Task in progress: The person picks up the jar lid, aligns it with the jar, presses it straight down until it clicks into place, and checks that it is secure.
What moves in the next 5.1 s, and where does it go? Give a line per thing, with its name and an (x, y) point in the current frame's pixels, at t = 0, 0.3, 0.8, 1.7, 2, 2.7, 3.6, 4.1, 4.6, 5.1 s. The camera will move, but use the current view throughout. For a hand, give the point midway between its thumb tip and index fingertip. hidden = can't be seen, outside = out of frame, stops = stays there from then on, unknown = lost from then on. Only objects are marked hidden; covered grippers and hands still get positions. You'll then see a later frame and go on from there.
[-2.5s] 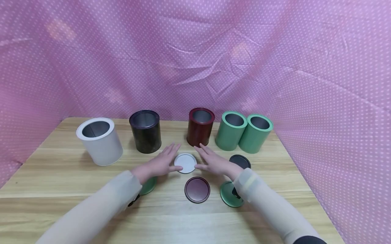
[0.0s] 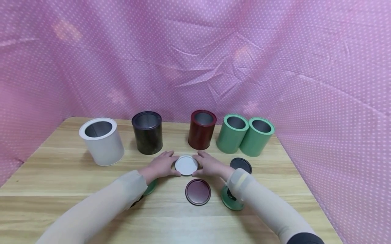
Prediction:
white round jar lid: (186, 165) (186, 163) (184, 161) (172, 150) (163, 147) (131, 128) (101, 120) (97, 120) (99, 124) (100, 126)
left hand: (177, 165) (177, 164) (175, 160) (163, 150) (153, 146) (121, 129) (88, 120) (85, 121) (88, 122) (89, 126)
right hand: (189, 165) (188, 164) (186, 162) (176, 150) (168, 146) (141, 127) (111, 119) (106, 119) (108, 121) (108, 124)

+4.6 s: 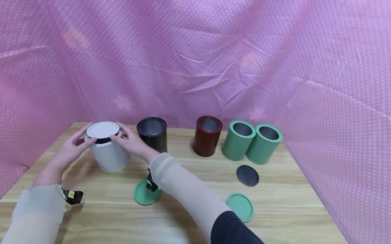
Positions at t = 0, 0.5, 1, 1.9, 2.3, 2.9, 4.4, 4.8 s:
white round jar lid: (103, 130) (103, 132) (103, 133) (103, 135) (103, 135) (103, 138) stops
left hand: (91, 129) (92, 133) (92, 134) (92, 134) (92, 133) (89, 136) stops
right hand: (111, 128) (111, 131) (111, 132) (112, 133) (111, 132) (111, 135) stops

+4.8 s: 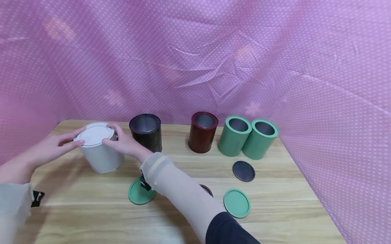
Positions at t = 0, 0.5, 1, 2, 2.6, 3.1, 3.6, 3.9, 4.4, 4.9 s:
left hand: (83, 133) (82, 133) (83, 131) (110, 114) (164, 123) (205, 141) (228, 150) (236, 159) (238, 164) (237, 166)
right hand: (102, 132) (102, 131) (103, 129) (150, 114) (205, 128) (230, 141) (241, 152) (245, 158) (247, 164) (248, 167)

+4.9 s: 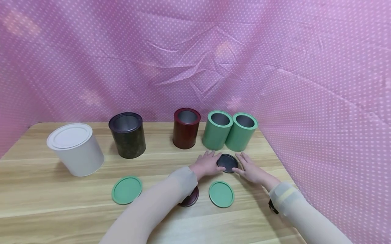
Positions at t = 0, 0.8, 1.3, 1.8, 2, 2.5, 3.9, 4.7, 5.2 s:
black round jar lid: (227, 163) (227, 163) (228, 164) (227, 164) (227, 164) (228, 164) (228, 162) (224, 156) (215, 149)
left hand: (221, 160) (218, 164) (218, 164) (217, 164) (217, 164) (218, 164) (219, 162) (213, 156) (205, 148)

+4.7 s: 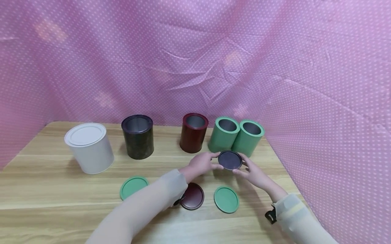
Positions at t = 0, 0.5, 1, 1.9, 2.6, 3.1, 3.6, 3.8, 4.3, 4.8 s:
black round jar lid: (230, 160) (222, 153) (209, 145) (187, 136) (164, 129) (154, 128) (145, 121) (143, 118) (140, 115) (139, 119)
left hand: (219, 159) (211, 152) (198, 144) (177, 135) (153, 130) (142, 131) (133, 121) (131, 119) (129, 115) (127, 120)
right hand: (232, 161) (224, 153) (211, 146) (189, 137) (168, 130) (158, 129) (149, 122) (148, 119) (146, 115) (143, 118)

